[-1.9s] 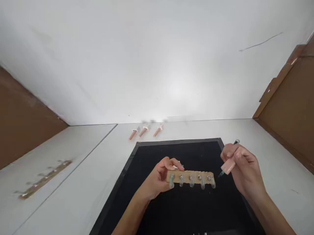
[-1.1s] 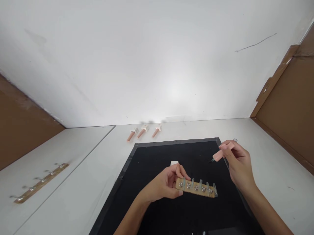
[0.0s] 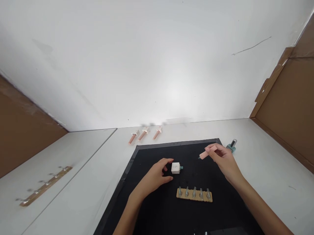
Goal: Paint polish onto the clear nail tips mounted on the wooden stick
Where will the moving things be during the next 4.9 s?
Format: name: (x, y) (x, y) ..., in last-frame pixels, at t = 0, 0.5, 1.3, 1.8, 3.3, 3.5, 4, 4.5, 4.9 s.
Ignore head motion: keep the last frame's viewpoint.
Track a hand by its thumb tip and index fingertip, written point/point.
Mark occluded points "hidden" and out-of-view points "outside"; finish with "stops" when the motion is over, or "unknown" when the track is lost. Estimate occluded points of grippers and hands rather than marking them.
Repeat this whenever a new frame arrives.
wooden stick with nail tips: (194, 195) (194, 195) (194, 195) (194, 195) (194, 195) (195, 194) (188, 178) (185, 184) (185, 184)
pink polish brush cap: (207, 153) (196, 160) (196, 169) (191, 165) (216, 155) (214, 153) (221, 159) (219, 168) (218, 171)
white square polish bottle: (176, 168) (175, 166) (181, 173) (177, 167) stops
left hand: (171, 176)/(174, 161) (179, 170)/(180, 162) (186, 182)/(187, 171) (182, 173)/(182, 164) (176, 206)/(179, 189) (178, 202)/(179, 193) (173, 179)/(167, 171) (165, 183)/(164, 173) (166, 185)/(163, 174)
right hand: (205, 147)/(205, 158) (196, 159)/(194, 160) (196, 165)/(189, 175) (195, 164)/(186, 169) (220, 145)/(224, 172) (218, 145)/(210, 157) (225, 148)/(219, 157) (221, 158)/(216, 169) (221, 162)/(219, 176)

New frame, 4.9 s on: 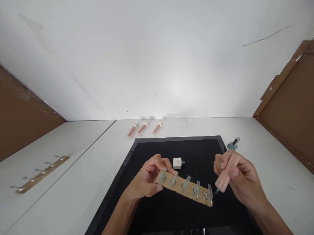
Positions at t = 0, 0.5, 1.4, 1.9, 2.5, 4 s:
wooden stick with nail tips: (185, 187) (185, 190) (185, 191) (185, 191) (193, 181) (194, 194)
pink polish brush cap: (226, 175) (221, 180) (218, 183) (226, 164) (241, 163) (212, 167)
left hand: (163, 186)/(161, 172) (163, 189)/(160, 175) (163, 194)/(162, 177) (163, 192)/(163, 175) (172, 194)/(165, 177) (177, 174)/(179, 162)
right hand: (230, 166)/(226, 180) (214, 171)/(221, 183) (206, 177)/(224, 195) (221, 153)/(223, 165) (226, 179)/(237, 179) (214, 159)/(202, 167)

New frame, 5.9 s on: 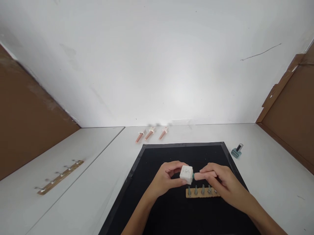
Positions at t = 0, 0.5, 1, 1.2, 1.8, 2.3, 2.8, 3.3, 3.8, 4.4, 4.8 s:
wooden stick with nail tips: (203, 192) (203, 192) (203, 192) (203, 192) (203, 192) (203, 192) (203, 192) (205, 185) (191, 174) (194, 187) (195, 188)
pink polish brush cap: (204, 176) (198, 170) (201, 171) (205, 163) (229, 165) (234, 160) (227, 157) (231, 155) (239, 158) (228, 167) (228, 170)
white square polish bottle: (186, 174) (183, 167) (184, 169) (182, 163) (188, 171) (191, 167) stops
left hand: (189, 183)/(191, 171) (183, 173)/(186, 163) (186, 177)/(187, 165) (184, 166)/(182, 157) (188, 175)/(188, 170) (183, 185)/(181, 178) (190, 201)/(190, 188) (197, 190)/(193, 185) (179, 174)/(176, 164) (178, 184)/(179, 169) (179, 185)/(179, 169)
right hand: (204, 172)/(198, 178) (202, 173)/(193, 167) (203, 162)/(196, 173) (207, 158)/(202, 164) (234, 160)/(228, 164) (239, 157)/(235, 160) (232, 154)/(230, 158) (232, 150)/(227, 153) (239, 147)/(236, 157) (227, 156)/(226, 166) (228, 161)/(228, 171)

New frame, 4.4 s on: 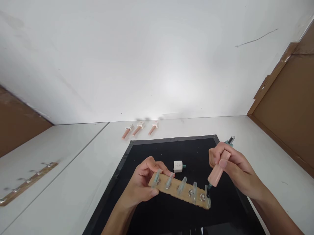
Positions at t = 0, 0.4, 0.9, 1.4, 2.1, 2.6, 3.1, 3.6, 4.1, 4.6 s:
pink polish brush cap: (219, 169) (219, 174) (219, 166) (225, 176) (222, 181) (216, 174) (225, 164) (225, 181) (220, 162) (216, 179)
left hand: (157, 193)/(158, 174) (157, 195)/(158, 174) (158, 196)/(159, 176) (158, 198)/(157, 178) (160, 199)/(159, 179) (158, 200)/(159, 179) (153, 200)/(154, 178) (154, 199)/(153, 178) (158, 199)/(157, 178) (160, 199)/(158, 180)
right hand: (219, 156)/(217, 167) (219, 163)/(219, 174) (217, 156)/(220, 170) (226, 162)/(225, 175) (220, 166)/(221, 181) (212, 162)/(216, 177) (229, 153)/(224, 164) (227, 165)/(223, 176) (224, 153)/(219, 164) (219, 165)/(215, 176)

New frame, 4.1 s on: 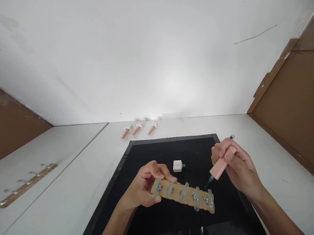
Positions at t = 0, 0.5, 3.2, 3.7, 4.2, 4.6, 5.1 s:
wooden stick with nail tips: (184, 195) (184, 195) hidden outside hidden hidden hidden
pink polish brush cap: (222, 163) (218, 181) hidden outside outside (211, 201) (207, 190)
left hand: (159, 201)/(158, 180) (162, 201)/(159, 181) (191, 213)/(191, 187) (181, 201)/(184, 183) (181, 192)/(185, 182) (179, 195)/(181, 181) (179, 190)/(181, 177)
right hand: (226, 153)/(221, 164) (222, 166)/(217, 177) unknown

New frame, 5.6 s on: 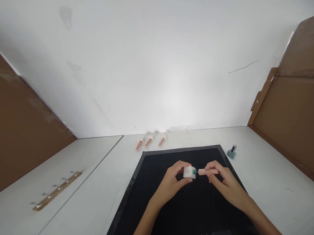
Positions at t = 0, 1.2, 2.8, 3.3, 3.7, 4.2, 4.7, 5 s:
pink polish brush cap: (208, 172) (198, 167) (163, 145) stops
white square polish bottle: (190, 172) (186, 170) (162, 140) (160, 139) (163, 139) stops
wooden stick with nail tips: (58, 191) (58, 191) (58, 191) (37, 193) (81, 176) (143, 152) (208, 181) (210, 186)
left hand: (191, 177)/(192, 168) (188, 175)/(188, 168) (65, 193)/(22, 202) (36, 197)/(24, 200) unknown
right hand: (206, 170)/(204, 177) (202, 163)/(198, 165) (160, 151)/(161, 147) (159, 153)/(160, 149) (165, 155)/(166, 150) (199, 158)/(200, 166) (247, 148)/(246, 150) (229, 147)/(233, 151)

